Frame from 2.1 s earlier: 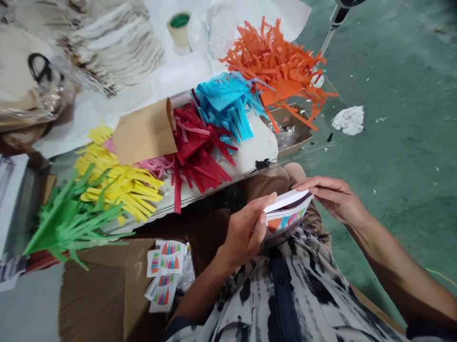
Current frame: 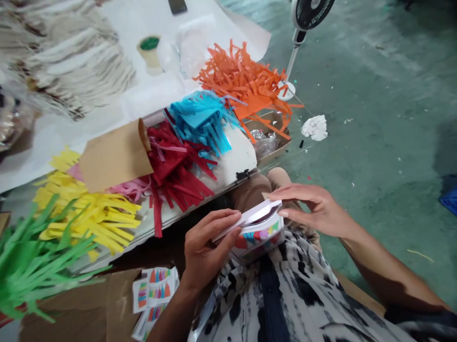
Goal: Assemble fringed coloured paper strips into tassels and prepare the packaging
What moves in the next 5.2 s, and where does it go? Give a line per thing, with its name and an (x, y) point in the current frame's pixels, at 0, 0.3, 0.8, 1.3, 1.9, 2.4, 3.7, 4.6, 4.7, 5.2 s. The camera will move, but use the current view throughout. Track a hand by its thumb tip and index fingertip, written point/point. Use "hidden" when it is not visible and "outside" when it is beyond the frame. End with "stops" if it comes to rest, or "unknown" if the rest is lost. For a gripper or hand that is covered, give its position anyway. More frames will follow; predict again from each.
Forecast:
white packet with colourful bunting print: (257, 232) (262, 234) (272, 226) (262, 232) (252, 226) (249, 227) (239, 219) stops
tan backing paper sheet: (116, 157) (116, 157) (116, 157) (116, 157) (116, 157) (116, 157) (114, 158) (153, 110) (201, 113) (231, 130)
left hand: (237, 229)/(241, 217) (255, 218)/(253, 216) (269, 232)/(277, 215) (253, 218)/(265, 211) (243, 206)/(243, 199) (235, 204)/(235, 201) (126, 175)/(124, 161) outside/(31, 30) (96, 25)/(117, 47) (226, 85)/(228, 106)
right hand: (280, 213)/(268, 197) (277, 210)/(267, 198) (285, 207)/(278, 204) (278, 208)/(269, 199) (267, 195)/(258, 190) (267, 191)/(258, 190) (253, 185)/(242, 178) (235, 126)/(237, 86) (242, 106)/(243, 79) (257, 94)/(252, 60)

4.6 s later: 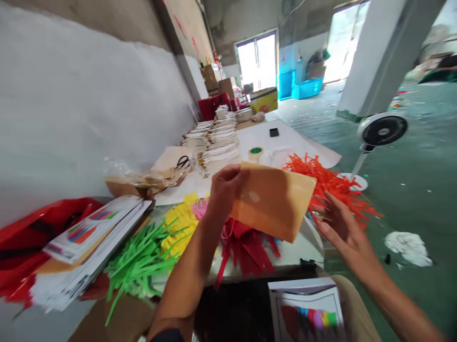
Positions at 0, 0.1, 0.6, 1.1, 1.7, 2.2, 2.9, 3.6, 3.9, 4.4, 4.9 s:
white packet with colourful bunting print: (307, 313) (307, 313) (307, 313) (307, 313) (307, 313) (307, 313) (313, 333) (310, 330) (311, 331) (309, 330) (308, 329)
tan backing paper sheet: (271, 200) (296, 207) (314, 225) (312, 241) (290, 213) (224, 199) stops
left hand: (250, 171)/(248, 170) (274, 176)/(271, 177) (321, 201)/(317, 209) (323, 207)/(309, 226) (267, 181)/(266, 192) (209, 182)/(209, 185) (307, 303)/(306, 289) (304, 302)/(305, 294) (308, 302)/(309, 295) (306, 300)/(307, 291) (304, 303)/(297, 285)
right hand: (321, 224)/(324, 197) (330, 214)/(330, 195) (344, 211)/(342, 194) (330, 216)/(325, 209) (313, 223)/(309, 220) (325, 253)/(329, 250) (319, 303)/(322, 282) (324, 297)/(329, 287) (317, 302)/(320, 303) (311, 293)/(316, 295) (314, 298)/(304, 288)

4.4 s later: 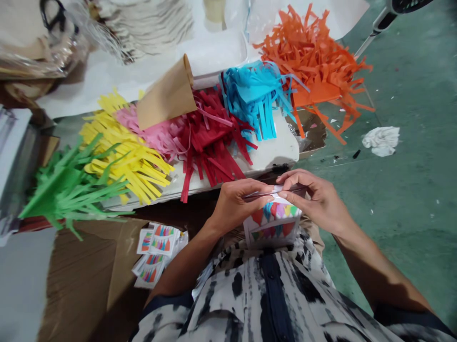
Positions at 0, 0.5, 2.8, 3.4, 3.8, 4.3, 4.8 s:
left hand: (274, 199)/(275, 192) (271, 201)/(266, 188) (288, 227)/(292, 227) (197, 141)/(208, 127) (213, 141)/(232, 123) (283, 101)/(297, 97) (294, 77)/(301, 75)
right hand: (279, 193)/(283, 193) (281, 196)/(274, 191) unknown

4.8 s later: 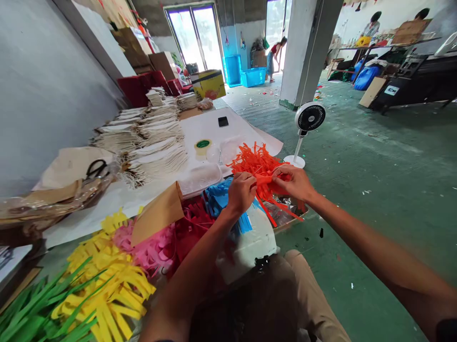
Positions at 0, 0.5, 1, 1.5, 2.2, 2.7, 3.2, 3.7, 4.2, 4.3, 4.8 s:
orange fringed paper sheet: (264, 185) (266, 184) (273, 186) (335, 168) (353, 294) (301, 288) (272, 248) (276, 244) (273, 239) stops
left hand: (254, 186)/(258, 185) (254, 188)/(258, 190) (263, 196)/(262, 196) unknown
right hand: (274, 178)/(273, 181) (274, 176)/(274, 177) (282, 179)/(283, 181) (374, 153)/(378, 152) (389, 244)/(355, 221) (317, 259)/(319, 256) (293, 235)/(290, 221) (303, 256)/(290, 248) (289, 235)/(292, 238) stops

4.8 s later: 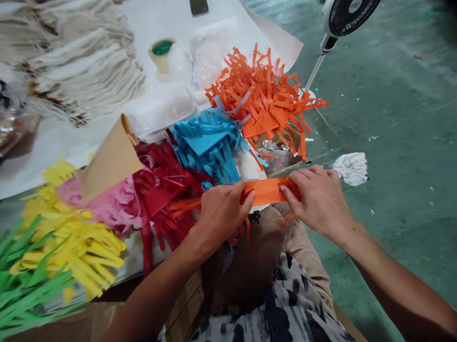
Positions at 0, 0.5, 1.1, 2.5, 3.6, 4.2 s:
orange fringed paper sheet: (266, 191) (263, 188) (270, 187) (272, 204) (270, 199) (269, 199)
left hand: (249, 192)/(242, 197) (275, 222)/(279, 197) (273, 224)/(281, 201) (266, 222)/(266, 211) (252, 197)/(249, 191) (241, 212)/(255, 209)
right hand: (284, 187)/(292, 191) (285, 185)/(291, 189) (294, 217)/(273, 203) (296, 215)/(283, 207) (295, 196)/(302, 198) (295, 219)/(280, 203)

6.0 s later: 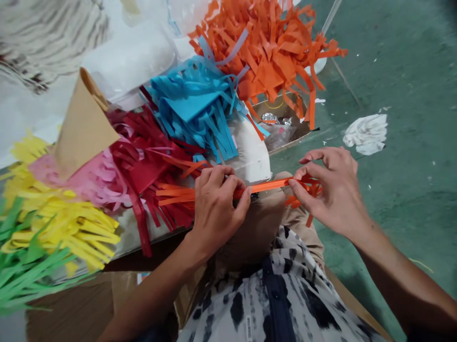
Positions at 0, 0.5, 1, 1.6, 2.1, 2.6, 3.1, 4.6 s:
orange fringed paper sheet: (268, 185) (272, 185) (262, 188) (272, 183) (268, 183) (271, 182) (264, 193) (302, 252)
left hand: (246, 188)/(241, 191) (258, 192)/(275, 189) (234, 199)/(245, 196) (263, 189)/(261, 190) (252, 185)/(247, 188) (251, 189)/(267, 187) (250, 205)/(257, 196) (338, 222)/(312, 207)
right hand: (293, 180)/(297, 183) (306, 184)/(299, 174) (292, 192)/(285, 186) (289, 182)/(288, 179) (285, 179)/(290, 181) (295, 187)/(277, 182) (287, 196)/(270, 202) (335, 187)/(317, 179)

